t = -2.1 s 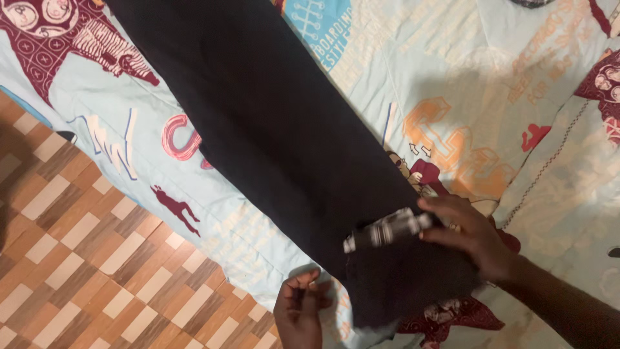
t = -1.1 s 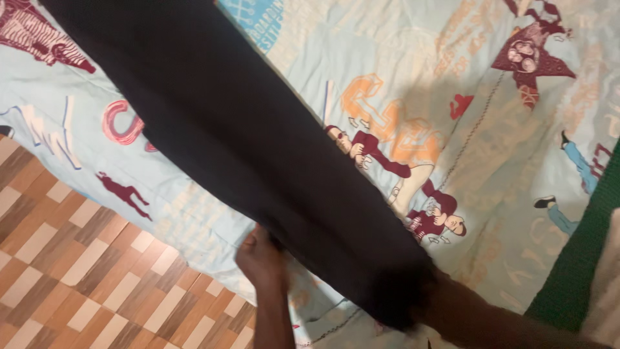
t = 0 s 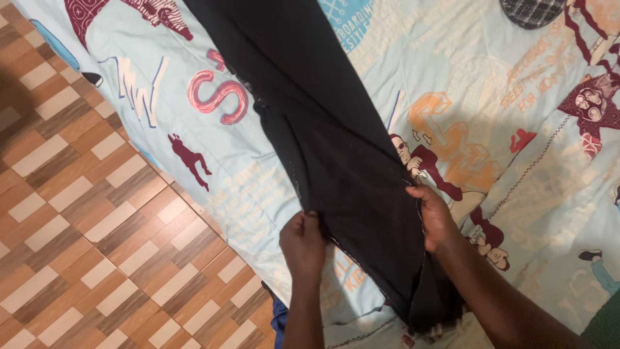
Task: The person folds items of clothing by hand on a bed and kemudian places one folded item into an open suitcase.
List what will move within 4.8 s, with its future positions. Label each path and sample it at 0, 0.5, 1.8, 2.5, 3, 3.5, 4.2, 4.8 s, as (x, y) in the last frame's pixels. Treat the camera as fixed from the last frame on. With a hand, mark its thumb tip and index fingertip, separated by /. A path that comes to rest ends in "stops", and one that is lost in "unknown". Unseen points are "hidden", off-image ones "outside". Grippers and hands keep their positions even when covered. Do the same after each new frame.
black trousers with plaid trim: (320, 141) (312, 123) (306, 120) (304, 129) (309, 144) (328, 162) (347, 195) (351, 198)
left hand: (311, 211)/(322, 217) (283, 142)/(251, 127) (292, 172)/(288, 172) (325, 234)/(320, 211) (360, 302)/(367, 278) (403, 343)/(410, 324) outside outside
right hand: (410, 191)/(389, 186) (388, 220)/(389, 226) (382, 223)/(383, 227) (373, 216)/(370, 226) (412, 268)/(420, 235) (442, 287)/(451, 255) outside/(487, 328) (512, 341)/(498, 338)

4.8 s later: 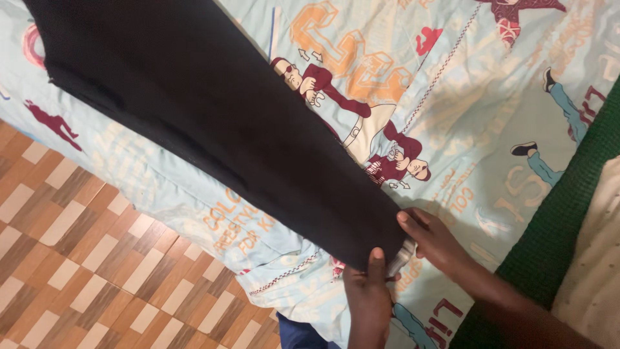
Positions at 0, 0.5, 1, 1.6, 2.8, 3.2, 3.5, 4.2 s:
black trousers with plaid trim: (199, 102) (214, 111) (221, 110) (214, 111) (202, 119) (192, 115) (187, 118) (184, 114)
left hand: (379, 250)/(384, 243) (363, 255)/(372, 263) (354, 240)/(345, 232) (338, 231)/(346, 207) (291, 234)/(283, 243) (275, 230)/(270, 237) (256, 235)/(241, 231) (237, 218)/(238, 183)
right hand: (401, 218)/(399, 223) (391, 224)/(394, 227) (394, 226)/(393, 219) (406, 216)/(394, 205) (328, 195)/(358, 203) (319, 177)/(336, 184) (324, 172)/(333, 172) (300, 164)/(278, 149)

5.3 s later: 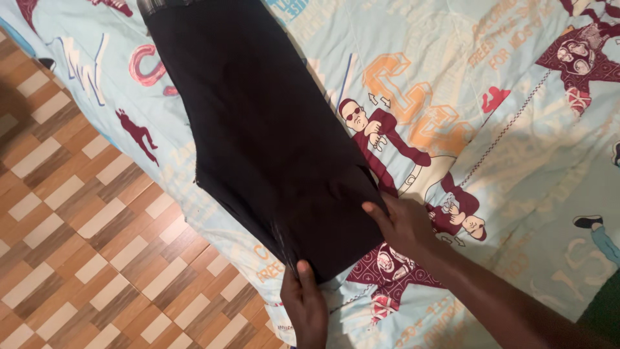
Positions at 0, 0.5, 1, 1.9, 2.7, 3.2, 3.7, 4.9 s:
black trousers with plaid trim: (271, 141) (270, 135) (261, 125) (235, 82) (284, 176) (284, 171) (264, 139) (283, 163)
left hand: (300, 261)/(308, 250) (293, 247)/(273, 248) (318, 216)/(295, 179) (219, 148)/(232, 174) (264, 244)/(262, 256) (269, 217)/(289, 191) (136, 161)/(207, 137) (314, 112)/(279, 123)
right hand: (363, 206)/(371, 203) (359, 197)/(370, 185) (324, 213)/(313, 176) (311, 129)/(323, 116) (357, 200)/(374, 195) (377, 183)/(328, 165) (325, 139)/(311, 123) (367, 160)/(361, 170)

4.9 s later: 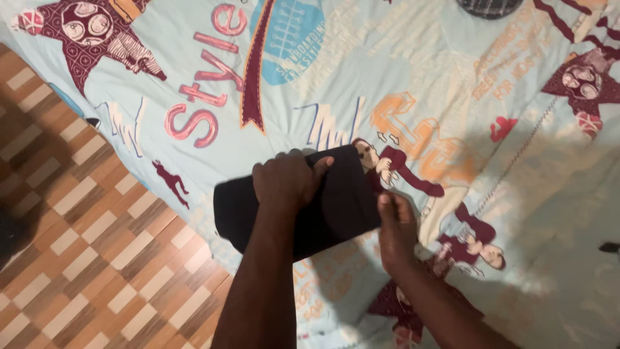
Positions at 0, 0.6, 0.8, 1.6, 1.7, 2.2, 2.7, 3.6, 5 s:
black trousers with plaid trim: (305, 206) outside outside hidden hidden hidden hidden hidden outside
left hand: (331, 162)/(300, 170) outside outside unknown
right hand: (382, 198)/(377, 207) outside outside unknown

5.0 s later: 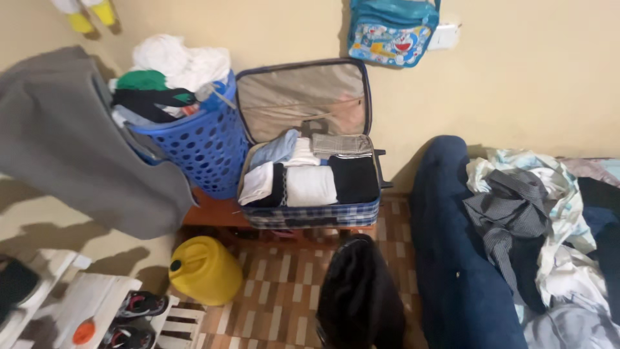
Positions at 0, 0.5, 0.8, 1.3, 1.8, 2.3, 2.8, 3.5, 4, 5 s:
black trousers with plaid trim: (360, 296) (333, 259) (330, 230) (326, 213) (336, 192) (329, 204) (328, 190) (329, 191) (337, 203) hidden
left hand: (296, 319)/(302, 309) (317, 267)/(320, 266) (323, 244)/(327, 244) (330, 227)/(331, 228) (338, 205)/(337, 206) (322, 231)/(332, 232) (334, 189)/(326, 182) (326, 206)/(308, 202) (335, 250)/(328, 264) outside
right hand: (365, 293)/(360, 303) (396, 227)/(395, 237) (353, 260)/(349, 227) (347, 216)/(344, 203) (354, 207)/(346, 190) (350, 219)/(338, 205) (344, 211)/(336, 191) (347, 214)/(338, 193) (343, 222)/(329, 212) outside

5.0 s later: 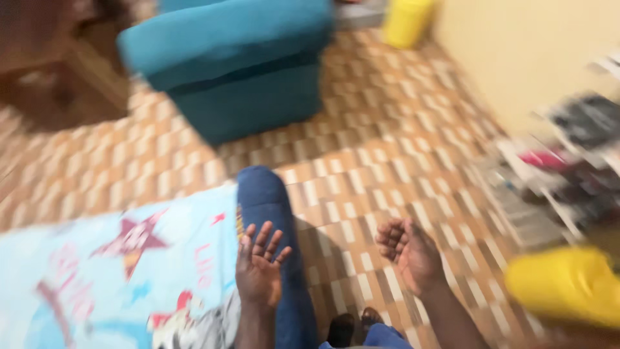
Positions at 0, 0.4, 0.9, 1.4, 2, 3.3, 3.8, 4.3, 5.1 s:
left hand: (243, 240)/(252, 226) outside/(187, 336) outside outside outside outside outside outside outside
right hand: (413, 219)/(392, 223) (310, 229)/(302, 245) (174, 332)/(181, 346) outside outside outside outside outside (158, 323)/(148, 320)

